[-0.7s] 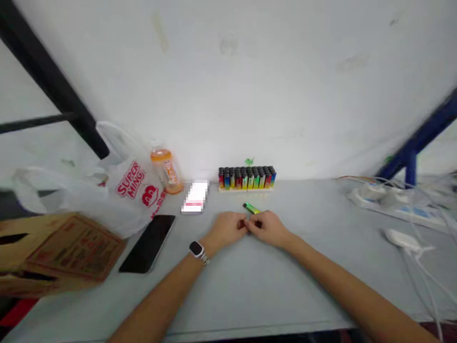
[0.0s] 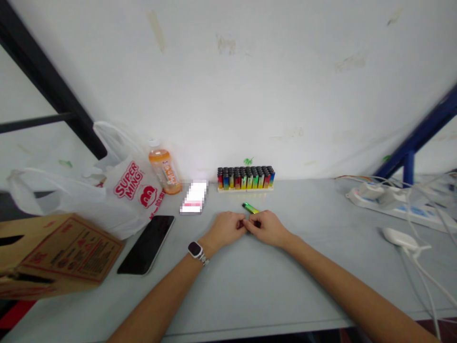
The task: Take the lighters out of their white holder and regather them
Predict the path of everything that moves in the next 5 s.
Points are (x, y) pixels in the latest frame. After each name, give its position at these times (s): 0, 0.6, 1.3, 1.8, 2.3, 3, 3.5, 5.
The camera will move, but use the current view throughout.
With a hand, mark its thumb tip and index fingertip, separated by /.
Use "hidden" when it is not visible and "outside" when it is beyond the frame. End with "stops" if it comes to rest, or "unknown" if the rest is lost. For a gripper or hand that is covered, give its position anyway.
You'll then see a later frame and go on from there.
green and yellow lighter: (251, 209) (250, 208) (253, 208) (252, 209) (252, 210) (256, 198) (257, 201) (258, 204)
right hand: (246, 223)/(256, 232) (254, 210)/(255, 209) (252, 210)/(258, 210) (252, 212)/(257, 213) (251, 212)/(255, 212) (248, 198)/(249, 196) (248, 193)/(252, 207) (250, 201)/(253, 210)

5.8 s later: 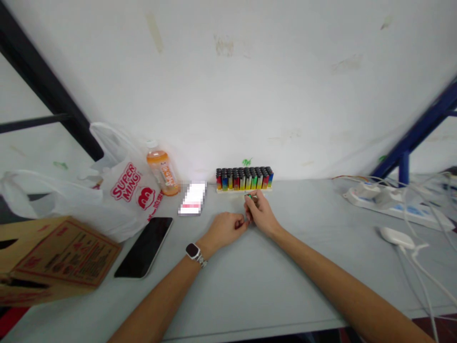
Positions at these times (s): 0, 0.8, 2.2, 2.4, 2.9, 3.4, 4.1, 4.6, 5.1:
green and yellow lighter: (254, 199) (231, 183) hidden hidden hidden hidden hidden hidden hidden
white lighter holder: (258, 190) (258, 190) (258, 190) (258, 190) (258, 190) (258, 190) (259, 191) (262, 196) (273, 218)
bunch of colorful lighters: (258, 178) (258, 178) (258, 178) (258, 178) (258, 178) (258, 178) (259, 179) (263, 184) (271, 203)
left hand: (247, 222)/(239, 232) (248, 224)/(239, 233) (247, 192)/(242, 171) (247, 189)/(242, 169) (248, 218)/(245, 217) (248, 217)/(245, 218) (247, 217)/(245, 218) (248, 217)/(244, 218) (275, 216)/(271, 190)
right hand: (246, 197)/(248, 200) (229, 180)/(228, 178) (246, 187)/(245, 171) (252, 188)/(254, 169) (269, 204)/(269, 207) (266, 201)/(273, 190) (259, 192)/(271, 180) (263, 199)/(273, 189) (265, 223)/(272, 207)

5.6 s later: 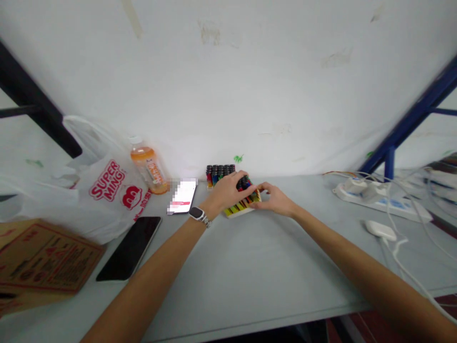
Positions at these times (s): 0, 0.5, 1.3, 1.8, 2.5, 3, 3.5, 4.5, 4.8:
white lighter holder: (243, 211) (239, 197) (242, 200) (236, 199) (238, 198) (244, 197) (249, 191) (268, 179) (259, 174)
bunch of colorful lighters: (242, 197) (229, 197) (230, 200) (222, 201) (222, 202) (227, 207) (231, 213) (235, 216) (235, 215)
left hand: (256, 188)/(251, 179) (226, 174)/(228, 184) (223, 181)/(225, 190) (213, 185)/(219, 184) (210, 188)/(216, 187) (211, 188)/(216, 187) (214, 189)/(219, 188) (221, 190)/(224, 191) (231, 191)/(231, 192)
right hand: (250, 205)/(253, 193) (232, 185)/(238, 177) (231, 183)/(235, 187) (226, 182)/(231, 187) (229, 178)/(234, 186) (235, 177)/(239, 184) (238, 176)/(243, 184) (271, 169)/(273, 162) (265, 176)/(268, 165)

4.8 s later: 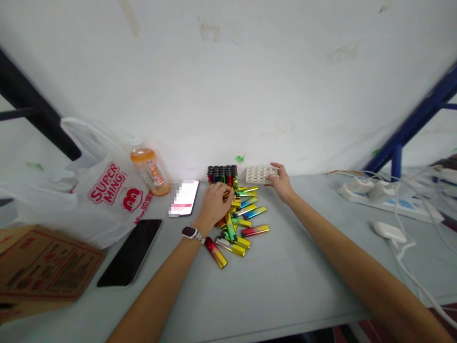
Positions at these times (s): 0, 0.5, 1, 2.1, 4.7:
white lighter holder: (261, 174) (251, 179) (252, 183) (252, 183) hidden
bunch of colorful lighters: (237, 217) (237, 218) (235, 220) (230, 223) (229, 231)
white lighter holder: hidden (220, 187) (220, 187) hidden (264, 197)
bunch of colorful lighters: (223, 175) (223, 175) (223, 175) (223, 175) (248, 192)
left hand: (233, 192)/(233, 193) (253, 198)/(246, 191) (246, 201)/(241, 195) (220, 198)/(226, 194) (241, 167)/(237, 174)
right hand: (268, 177)/(271, 165) (259, 183)/(261, 171) (252, 196)/(254, 191) (237, 202)/(242, 191) (255, 205)/(257, 180)

